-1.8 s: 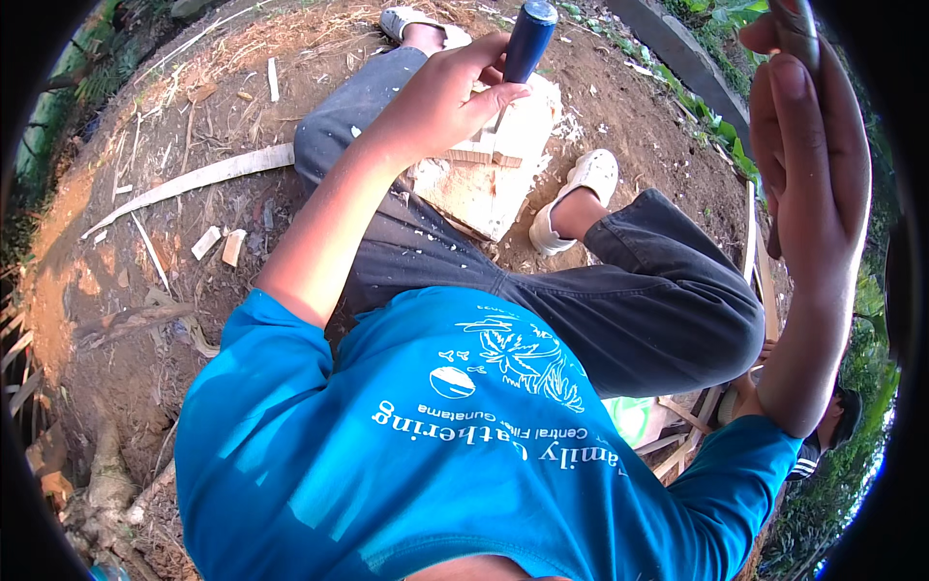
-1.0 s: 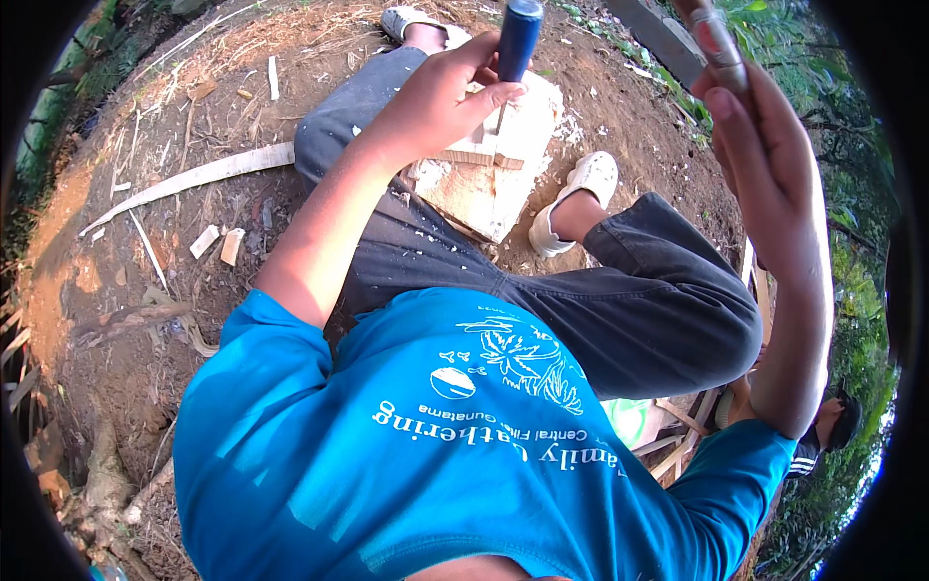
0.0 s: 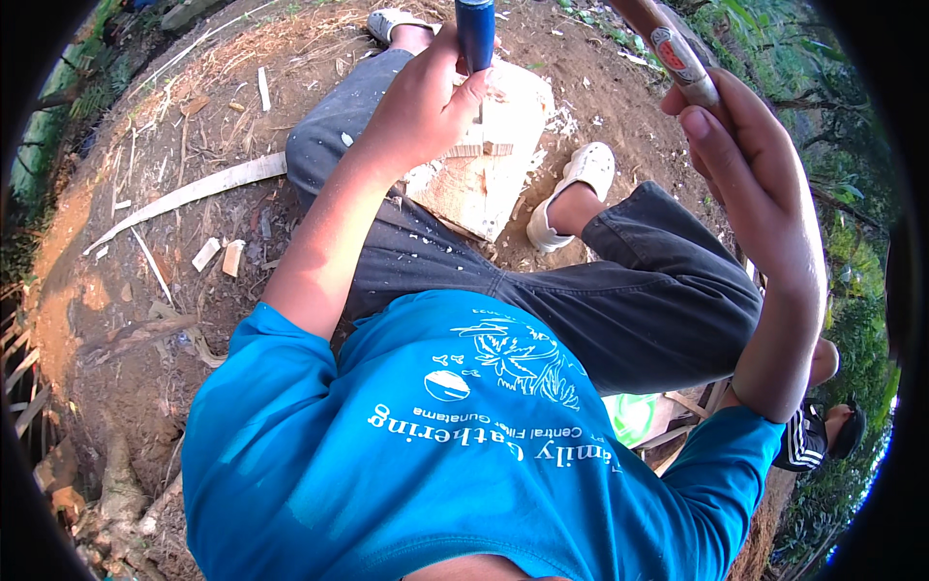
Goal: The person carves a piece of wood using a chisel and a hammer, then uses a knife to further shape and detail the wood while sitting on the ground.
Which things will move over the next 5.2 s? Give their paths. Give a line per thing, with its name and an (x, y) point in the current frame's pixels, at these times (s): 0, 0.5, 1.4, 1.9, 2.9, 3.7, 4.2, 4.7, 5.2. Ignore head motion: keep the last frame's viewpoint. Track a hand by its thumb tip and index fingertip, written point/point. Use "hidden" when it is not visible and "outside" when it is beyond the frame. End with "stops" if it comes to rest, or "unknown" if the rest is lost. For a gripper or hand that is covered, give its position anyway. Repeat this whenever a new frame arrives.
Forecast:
blue-handled chisel: (478, 61) (467, 43) (470, 44) (487, 49) (486, 50) (401, 60) (479, 47) (452, 30) (459, 30)
wooden-handled hammer: (678, 58) (662, 65) (656, 57) outside outside (680, 40) (658, 49) (638, 66) (643, 68)
left hand: (491, 77)/(483, 48) (480, 52)/(462, 15) (479, 56)/(461, 15) (493, 61)/(486, 40) (497, 63)/(487, 44) (420, 65)/(418, 52) (491, 60)/(489, 38) (472, 40)/(468, 19) (476, 39)/(476, 16)
right hand: (678, 111)/(668, 96) (675, 115)/(658, 102) (653, 97)/(635, 93) (625, 12)/(653, 33) (605, 38)/(602, 21) (687, 84)/(665, 82) (671, 101)/(654, 93) (660, 122)/(648, 93) (666, 120)/(653, 90)

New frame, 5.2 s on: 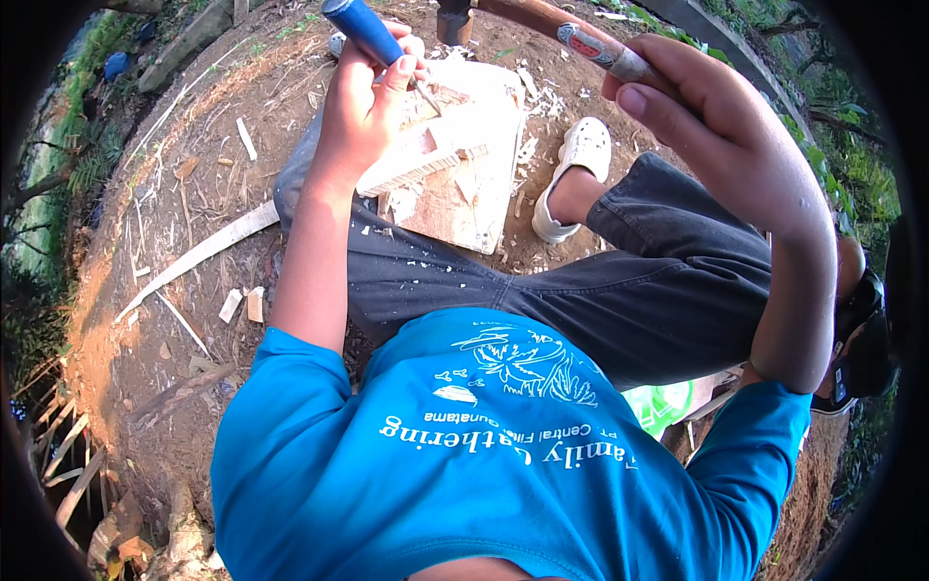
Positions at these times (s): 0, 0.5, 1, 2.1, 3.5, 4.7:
blue-handled chisel: (389, 54) (394, 52) (394, 52) (418, 53) (417, 54) (334, 84)
wooden-handled hammer: (586, 44) (583, 37) (578, 40) outside outside (589, 115)
left hand: (407, 60)/(403, 32) (413, 58)/(409, 32) (420, 60)/(412, 35) (438, 60)/(428, 40) (435, 65)/(428, 47) (317, 63)/(324, 55)
right hand: (626, 102)/(607, 64) (622, 98)/(602, 61) (618, 100)/(601, 65) outside outside/(584, 2) (599, 165)/(610, 172)

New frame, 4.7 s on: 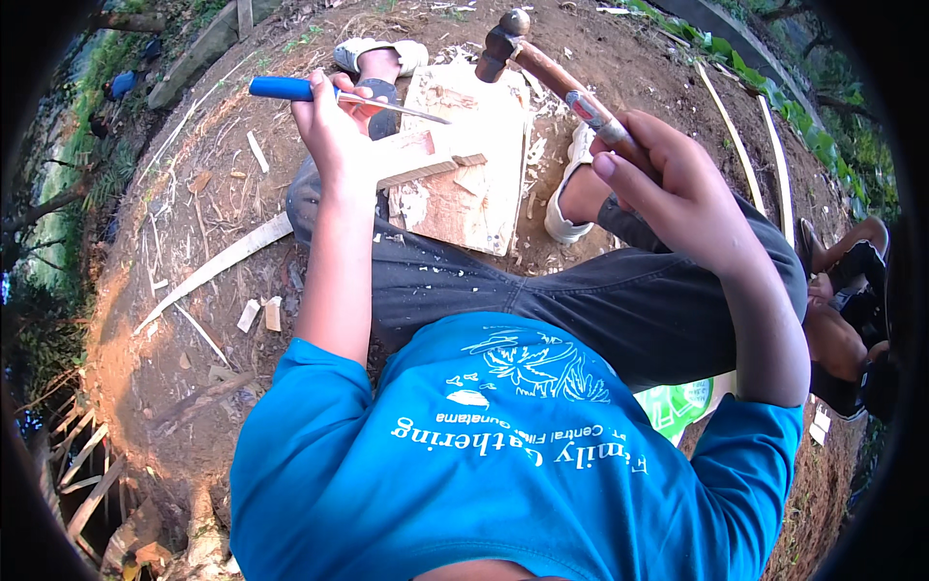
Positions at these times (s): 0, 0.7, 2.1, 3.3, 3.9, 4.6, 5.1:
blue-handled chisel: (337, 96) (572, 171) (484, 118) (503, 92) (483, 91) (487, 93) (493, 95)
wooden-handled hammer: (586, 110) (668, 67) (650, 125) (779, 175) (847, 196) (671, 52) (668, 66)
notched piece of pale wood: (425, 155) (433, 154) (459, 181) stops
left hand: (318, 76)/(325, 68) (478, 153)/(450, 86) (512, 130)/(496, 60) (512, 107)/(504, 69) (507, 117)/(505, 77) (502, 118)/(500, 81) (510, 124)/(510, 84)
right hand: (599, 160)/(613, 167) (612, 151)/(635, 104) (507, 33)/outside unknown

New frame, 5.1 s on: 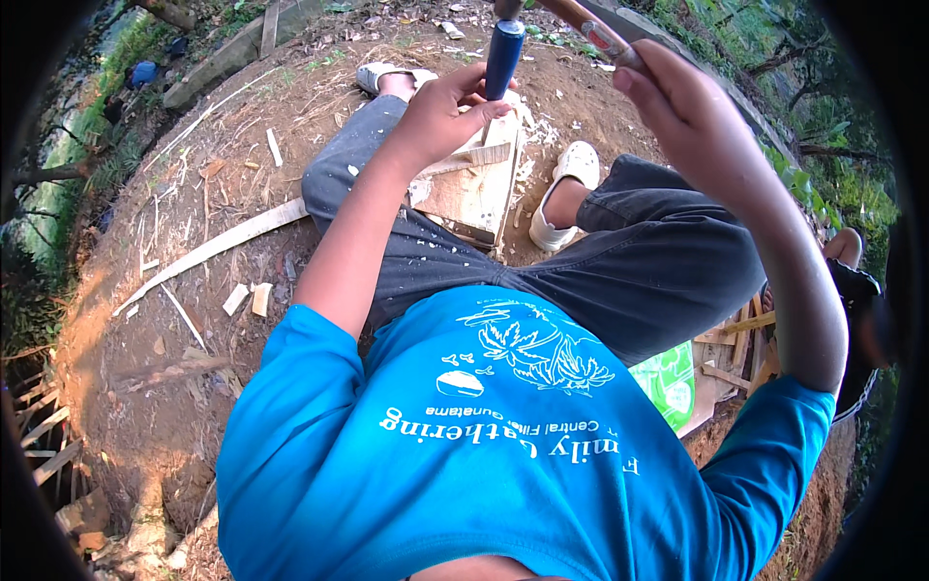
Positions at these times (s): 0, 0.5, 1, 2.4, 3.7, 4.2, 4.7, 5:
blue-handled chisel: (496, 87) (481, 72) (443, 59) (475, 68) (476, 70) (448, 60) (467, 63) (470, 64)
wooden-handled hammer: (604, 38) (581, 29) (519, 106) hidden (591, 24) (523, 109) stops
left hand: (508, 108)/(510, 81) (497, 91)/(497, 70) (455, 58)/(455, 50) (486, 87)/(486, 69) (491, 85)/(488, 69) (460, 55)/(456, 48) (473, 67)/(468, 52) (478, 69)/(472, 55)
right hand: (624, 71)/(614, 64) (543, 57)/(562, 68) (483, 138)/(511, 128) (604, 4)/(619, 20) (561, 29)/(567, 43) (492, 138)/(519, 133) stops

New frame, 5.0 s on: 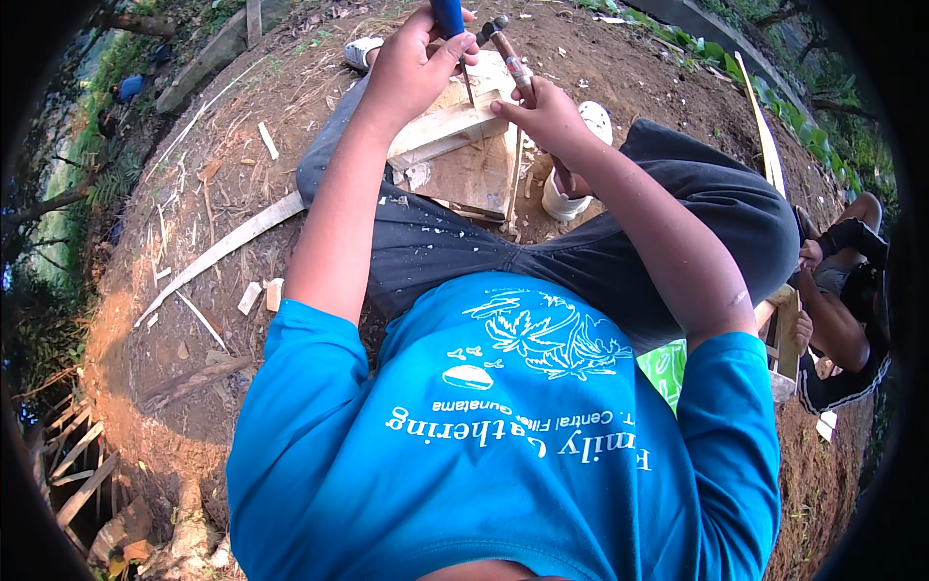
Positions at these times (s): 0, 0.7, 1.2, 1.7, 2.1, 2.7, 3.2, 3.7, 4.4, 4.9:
blue-handled chisel: (456, 33) (461, 34) (471, 33) (462, 35) (469, 41) (424, 30) (369, 20) (394, 11) (437, 25) (435, 22)
wooden-handled hammer: (518, 74) (666, 28) (623, 1) outside outside (518, 70) (487, 63) (509, 70) (528, 72) (526, 70)
notched piece of pale wood: (446, 131) (446, 129) (446, 129) (446, 129) (446, 129) (443, 127) (428, 121) (435, 127) (450, 129) (452, 127)
left hand: (465, 38)/(456, 23) (478, 43)/(476, 29) (488, 47)/(483, 29) (481, 49)/(478, 33) (486, 53)/(483, 35) (440, 35)/(439, 23) (375, 5)/outside outside/(403, 4) (457, 19)/(448, 23) (458, 15)/(449, 24)
right hand: (490, 108)/(517, 99) outside outside outside outside/(596, 7) (478, 92)/(503, 95) (459, 92)/(478, 86) (477, 98)/(495, 102) (497, 99)/(520, 104) (495, 99)/(518, 104)

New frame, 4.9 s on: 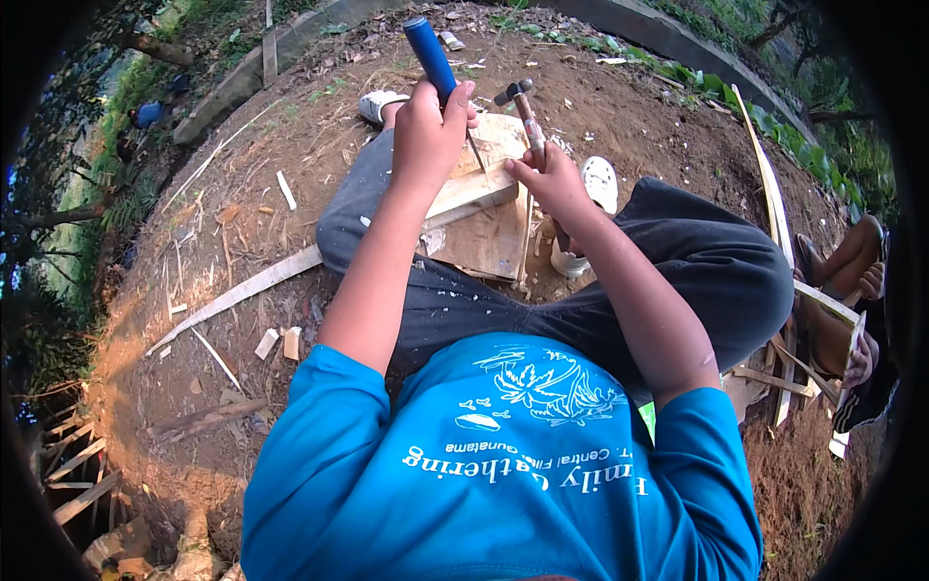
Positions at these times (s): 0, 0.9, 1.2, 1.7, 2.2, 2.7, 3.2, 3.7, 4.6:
blue-handled chisel: (449, 92) (464, 91) (483, 93) (487, 88) (486, 93) (482, 99) (481, 115) (475, 132) (512, 111)
wooden-handled hammer: (534, 134) (517, 25) (534, 19) (556, 13) (534, 0) outside (464, 14) (463, 30) outside
notched piece of pale wood: (466, 193) (477, 194) (477, 194) (477, 194) (477, 194) (477, 194) (477, 194) (473, 198) (482, 209)
left hand: (471, 86)/(462, 93) (485, 95)/(469, 99) (502, 93)/(484, 96) (506, 96)/(486, 94) (503, 96)/(483, 93) (497, 100)/(482, 95) (508, 127)/(493, 106) (484, 204)/(457, 177) (494, 240)/(462, 198)
right hand: (506, 164)/(527, 167) outside/(565, 9) outside/(575, 10) (577, 43)/(569, 23) (576, 4)/outside (558, 41)/(571, 28) (458, 96)/(472, 59) (468, 120)/(474, 80) (501, 66)/(519, 49)

